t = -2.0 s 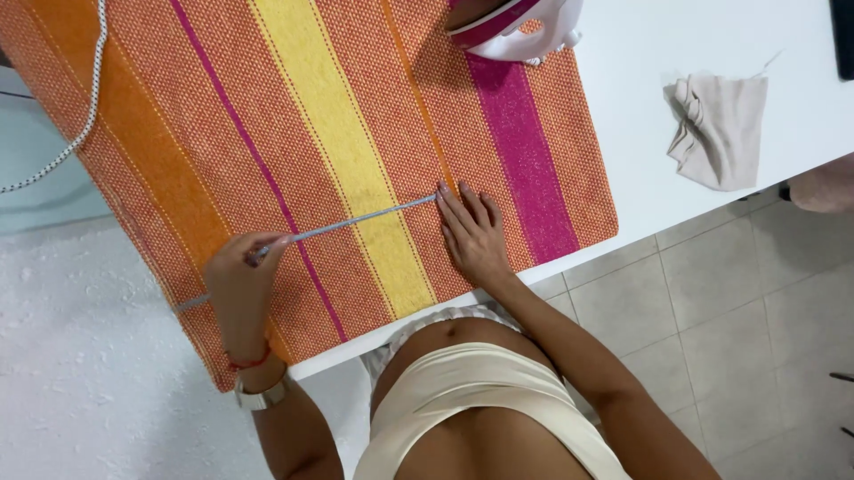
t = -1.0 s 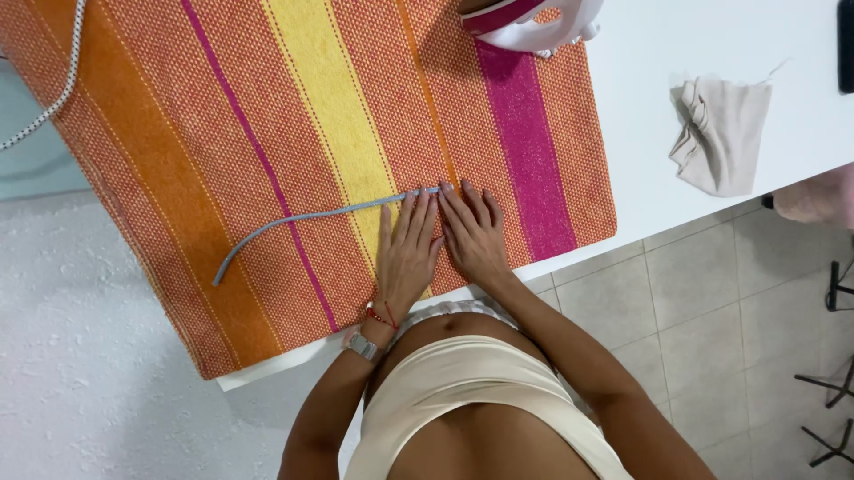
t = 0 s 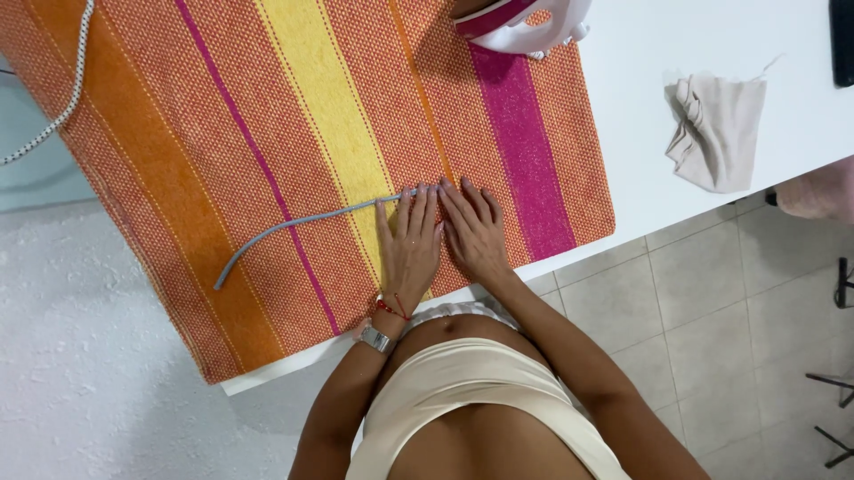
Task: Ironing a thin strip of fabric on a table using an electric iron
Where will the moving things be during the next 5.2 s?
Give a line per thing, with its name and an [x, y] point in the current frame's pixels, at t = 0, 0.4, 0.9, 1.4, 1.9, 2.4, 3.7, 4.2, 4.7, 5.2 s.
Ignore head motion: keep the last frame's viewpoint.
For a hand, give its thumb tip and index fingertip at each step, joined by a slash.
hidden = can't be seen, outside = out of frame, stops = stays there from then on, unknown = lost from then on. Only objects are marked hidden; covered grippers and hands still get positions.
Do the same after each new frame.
white and magenta electric iron: [523, 19] [523, 19] [526, 2] [531, 189] [512, 198] [498, 200] [483, 198] [480, 196] [472, 199] [468, 201]
left hand: [441, 223]/[436, 191] [440, 223]/[436, 191] [441, 224]/[432, 189] [439, 222]/[433, 190] [436, 222]/[424, 191] [421, 231]/[402, 203] [412, 232]/[391, 202] [407, 232]/[386, 202] [402, 231]/[383, 202] [391, 229]/[370, 201]
right hand: [445, 217]/[440, 188] [447, 215]/[444, 183] [526, 30]/[537, 12] [550, 200]/[559, 172] [521, 219]/[533, 200] [506, 223]/[518, 203] [495, 222]/[502, 201] [489, 223]/[497, 202] [482, 223]/[492, 203] [474, 225]/[484, 204]

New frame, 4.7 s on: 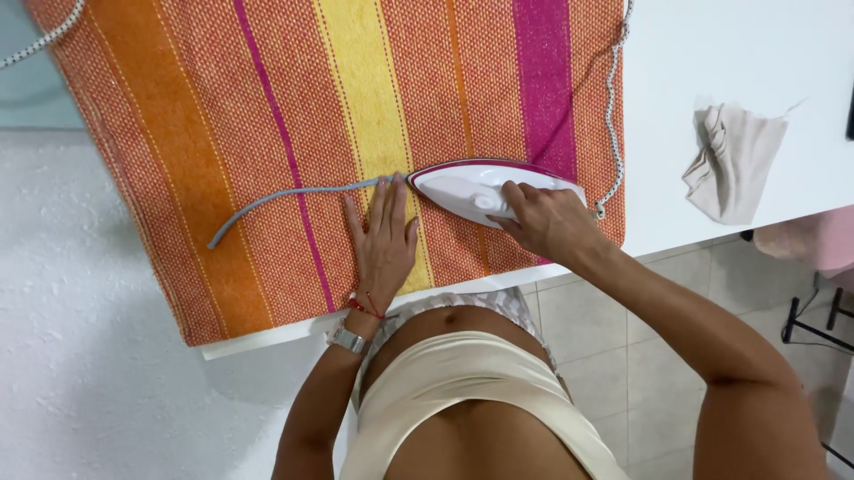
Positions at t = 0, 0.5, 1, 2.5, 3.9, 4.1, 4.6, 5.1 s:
thin blue-gray fabric strip: [326, 189] [326, 189] [326, 189] [326, 192] [337, 179] [339, 187] [355, 213] [358, 213]
white and magenta electric iron: [492, 192] [488, 193] [486, 192] [468, 192] [538, 123] stops
left hand: [418, 214]/[406, 181] [407, 211]/[393, 178] [395, 209]/[389, 180] [362, 185]/[357, 182] [378, 190]/[365, 176] [390, 191]/[381, 178] [425, 215]/[419, 210] [420, 205]/[414, 206]
right hand: [500, 219]/[514, 199] [492, 219]/[506, 199] [489, 220]/[503, 200] [470, 218]/[481, 200] [514, 137]/[539, 96] [452, 185]/[460, 163] [473, 210]/[470, 202] [447, 232]/[430, 210]

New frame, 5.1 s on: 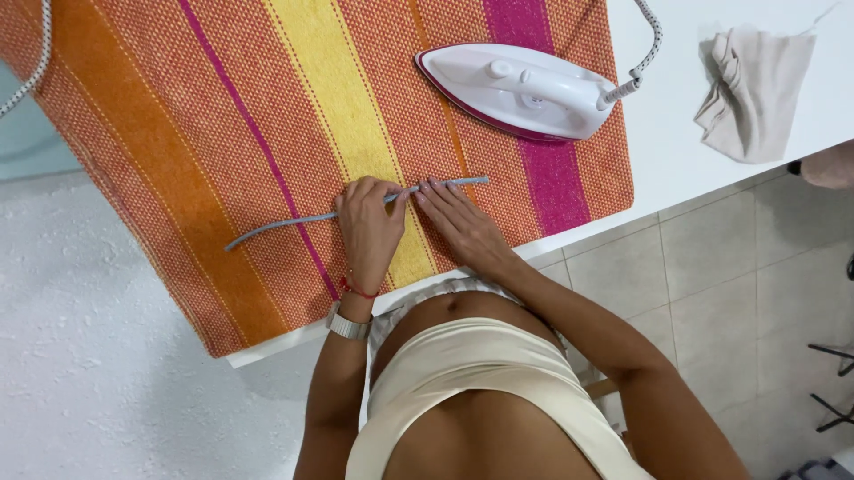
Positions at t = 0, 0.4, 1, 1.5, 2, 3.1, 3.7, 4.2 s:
white and magenta electric iron: [516, 91] [516, 91] [516, 91] [516, 91] [516, 91] [519, 158] [493, 192] [478, 192]
left hand: [406, 193]/[401, 195] [404, 194]/[397, 198] [415, 224]/[413, 195] [420, 221]/[417, 190] [439, 218]/[426, 184] [434, 216]/[420, 182] [416, 218]/[398, 192] [366, 203]/[361, 189]
right hand: [435, 217]/[412, 197] [428, 218]/[411, 190] [423, 218]/[411, 188] [434, 218]/[432, 183] [434, 220]/[433, 184] [527, 183]/[537, 154] [489, 219]/[504, 198] [474, 221]/[492, 201]

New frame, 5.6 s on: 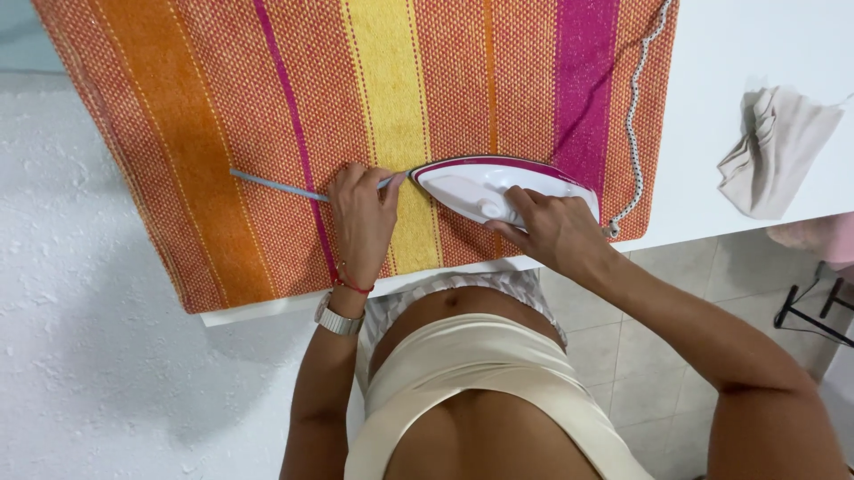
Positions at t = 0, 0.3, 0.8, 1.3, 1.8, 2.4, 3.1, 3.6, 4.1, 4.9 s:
left hand: [400, 176]/[394, 184] [401, 176]/[397, 179] [408, 178]/[402, 180] [407, 179]/[399, 181] [402, 181]/[399, 180] [399, 182]/[391, 184] [392, 182]/[388, 184] [385, 185]/[378, 184] [381, 188]/[377, 192] [207, 201]/[175, 188]
right hand: [495, 224]/[514, 207] [494, 226]/[516, 208] [500, 226]/[521, 208] [504, 226]/[528, 211] [497, 224]/[519, 207] [494, 224]/[513, 208] [483, 226]/[506, 208] [477, 225]/[498, 209] stops

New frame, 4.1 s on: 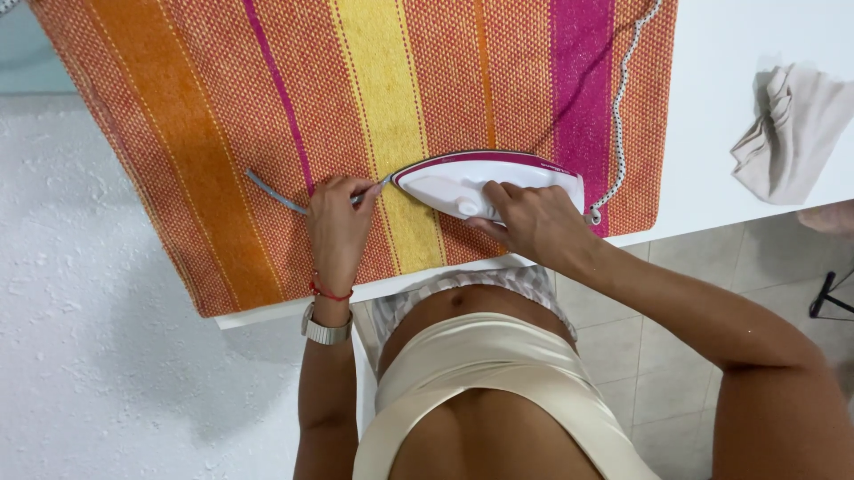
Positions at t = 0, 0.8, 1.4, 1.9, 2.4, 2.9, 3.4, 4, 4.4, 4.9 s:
thin blue-gray fabric strip: [360, 197] [359, 182] [351, 181] [365, 181] [358, 181] [358, 177] [354, 178] [360, 177] [368, 173] [383, 195]
white and magenta electric iron: [488, 187] [491, 185] [488, 190] [487, 186] [477, 185] [470, 185] [504, 192] [562, 151] [581, 126] [581, 126]
left hand: [379, 189]/[375, 193] [207, 209]/[179, 197] [357, 168]/[368, 184] [368, 180]/[360, 182] [363, 180]/[357, 175] [361, 179]/[356, 183] [359, 177]/[354, 185] [357, 180]/[353, 185] [422, 185]/[413, 179] [450, 213]/[446, 205]
right hand: [474, 222]/[497, 205] [473, 220]/[497, 200] [473, 223]/[497, 203] [471, 222]/[493, 201] [462, 219]/[485, 201] [456, 220]/[476, 201] [499, 223]/[520, 201] [567, 177]/[585, 158] [505, 178]/[506, 168] [492, 205]/[495, 194]

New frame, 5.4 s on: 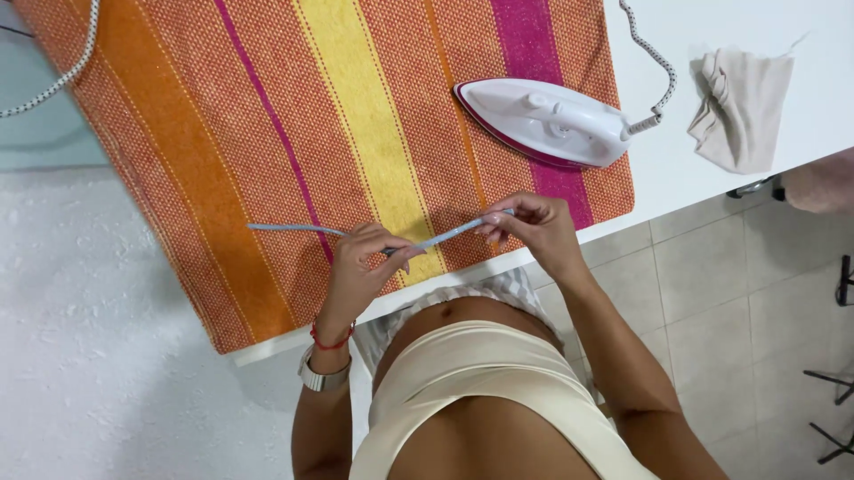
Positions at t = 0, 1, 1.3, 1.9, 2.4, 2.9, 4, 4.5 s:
thin blue-gray fabric strip: [384, 248] [390, 217] stops
left hand: [415, 251]/[416, 257] [255, 233]/[261, 220] [360, 244]/[373, 220] [403, 242]/[402, 216] [410, 241]/[404, 214] [404, 246]/[402, 222] [404, 245]/[403, 222] [398, 240]/[400, 220]
right hand: [490, 219]/[487, 213] [510, 209]/[506, 203] [479, 220]/[465, 209] [437, 232]/[413, 215] [436, 232]/[413, 213] [431, 236]/[411, 218] [432, 232]/[409, 216] [430, 224]/[411, 204]

